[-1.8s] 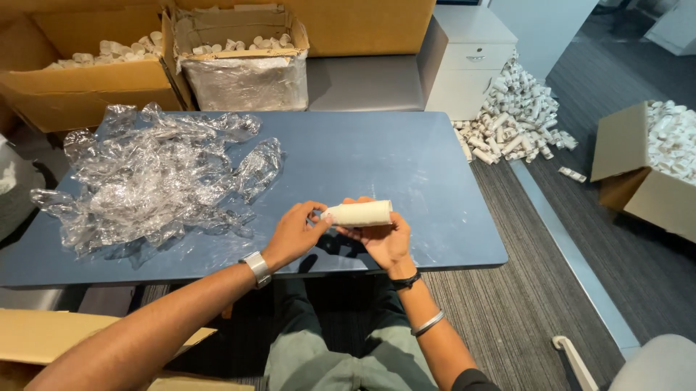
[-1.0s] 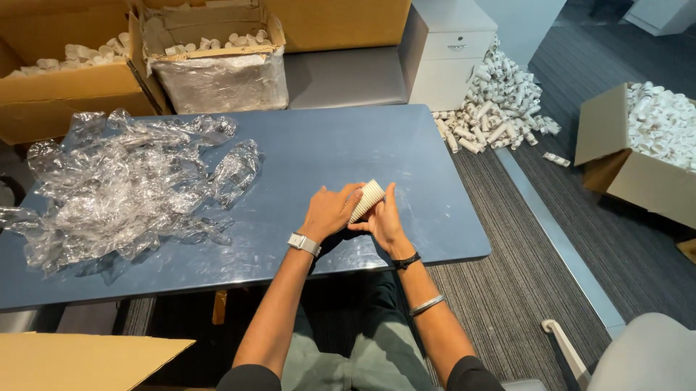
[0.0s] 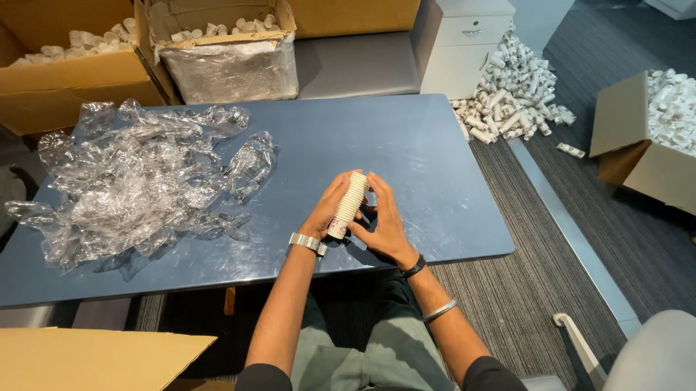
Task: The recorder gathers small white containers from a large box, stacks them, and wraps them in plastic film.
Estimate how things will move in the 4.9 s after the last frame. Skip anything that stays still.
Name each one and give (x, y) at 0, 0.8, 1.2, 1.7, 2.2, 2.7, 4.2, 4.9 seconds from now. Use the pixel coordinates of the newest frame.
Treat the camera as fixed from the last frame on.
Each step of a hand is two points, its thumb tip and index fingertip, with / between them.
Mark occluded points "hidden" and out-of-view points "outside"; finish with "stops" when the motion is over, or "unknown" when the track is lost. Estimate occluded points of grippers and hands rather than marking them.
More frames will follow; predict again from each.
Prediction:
right hand: (349, 222)/(370, 175) (350, 219)/(365, 183) (350, 219)/(365, 184) (353, 218)/(365, 185) (353, 217)/(365, 187) (355, 213)/(366, 186) (360, 207)/(370, 183) (362, 204)/(371, 182)

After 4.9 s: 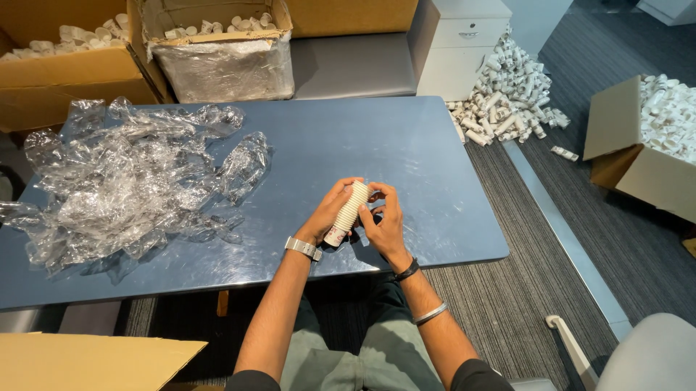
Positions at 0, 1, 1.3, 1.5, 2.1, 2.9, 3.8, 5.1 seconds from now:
stack of white paper cups: (347, 213) (347, 214) (348, 214) (349, 214) (349, 214) (350, 215) (376, 196) (386, 190)
clear plastic sleeve: (246, 166) (246, 166) (246, 166) (246, 166) (246, 166) (246, 166) (246, 166) (298, 186)
left hand: (350, 187)/(361, 180) (352, 188)/(362, 181) (353, 189)/(363, 181) (353, 189)/(363, 181) (353, 189)/(363, 181) (355, 190)/(364, 182) (289, 167)/(269, 147) (350, 200)/(330, 187)
right hand: (362, 206)/(371, 184) (366, 200)/(375, 182) (368, 200)/(376, 182) (369, 200)/(376, 182) (371, 197)/(379, 180) (376, 192)/(382, 180) (361, 211)/(388, 183) (402, 171)/(413, 149)

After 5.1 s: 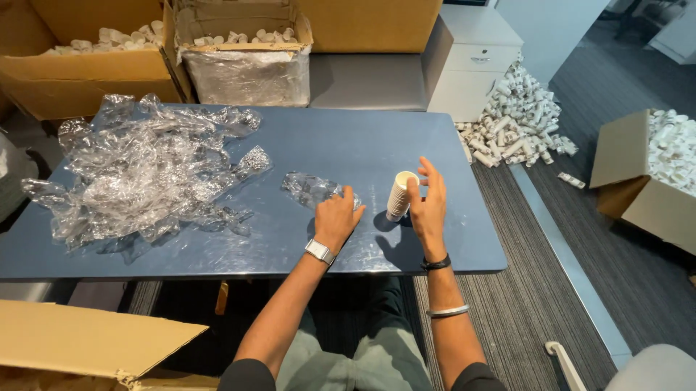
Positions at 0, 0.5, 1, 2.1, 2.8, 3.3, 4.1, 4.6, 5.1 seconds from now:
stack of white paper cups: (400, 197) (392, 228) (389, 227) (374, 223) (368, 221) (367, 216) (350, 212) (358, 200) (368, 203)
clear plastic sleeve: (315, 190) (322, 188) (320, 186) (347, 182) (360, 187) (355, 186) (348, 186) (358, 193) (366, 197)
left hand: (363, 206)/(345, 193) (349, 205)/(344, 201) (358, 207)/(351, 199) (353, 208)/(350, 206) (353, 218)/(350, 218) (357, 225)/(354, 225) (349, 203)/(358, 207) (362, 210)/(364, 213) (371, 221)/(354, 205)
right hand: (417, 179)/(427, 159) (395, 233)/(389, 217) (384, 251)/(381, 215) (382, 232)/(370, 208) (375, 243)/(365, 202) (372, 239)/(371, 195) (360, 229)/(357, 210) (366, 217)/(373, 214) (372, 216)/(382, 219)

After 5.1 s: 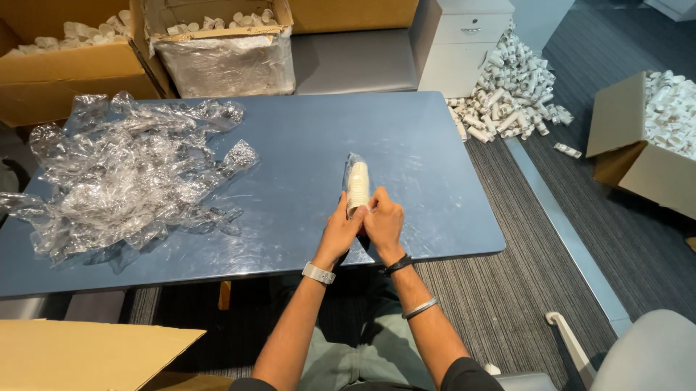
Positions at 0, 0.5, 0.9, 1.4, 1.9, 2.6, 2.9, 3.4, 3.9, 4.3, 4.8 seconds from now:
stack of white paper cups: (358, 188) (345, 184) (354, 184) (353, 186) (368, 187) (341, 188) stops
clear plastic sleeve: (356, 182) (342, 182) (354, 182) (352, 186) (366, 187) (341, 185) stops
left hand: (361, 206)/(344, 191) (351, 206)/(350, 196) (351, 206)/(357, 220) (363, 211)/(363, 227) (362, 206)/(344, 180) (362, 212)/(351, 176) (361, 212)/(351, 180) (350, 204)/(328, 174) (344, 200)/(339, 178) (351, 203)/(334, 174) (351, 208)/(337, 179)
right hand: (362, 202)/(373, 204) (363, 202)/(368, 202) (366, 195)/(370, 197) (372, 202)/(377, 204) (383, 177)/(392, 176) (344, 183)/(348, 179) (345, 182)/(349, 185) (337, 178)/(342, 177) (331, 193)/(341, 184) (332, 193)/(351, 169) (330, 188)/(340, 182)

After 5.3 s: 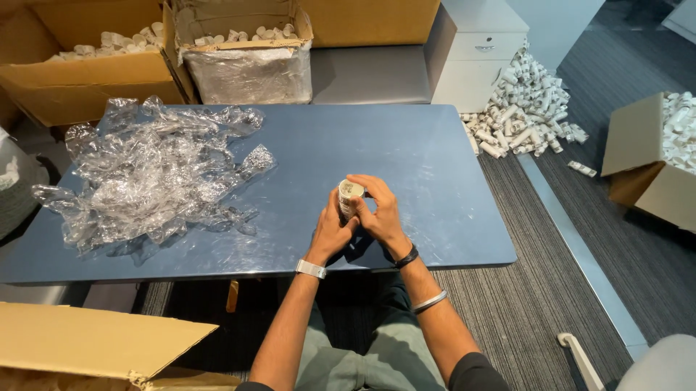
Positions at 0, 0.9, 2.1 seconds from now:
left hand: (357, 217)/(344, 185) (361, 209)/(347, 181) (368, 214)/(329, 177)
right hand: (350, 195)/(351, 174) (350, 186)/(350, 188) (360, 218)/(363, 170)

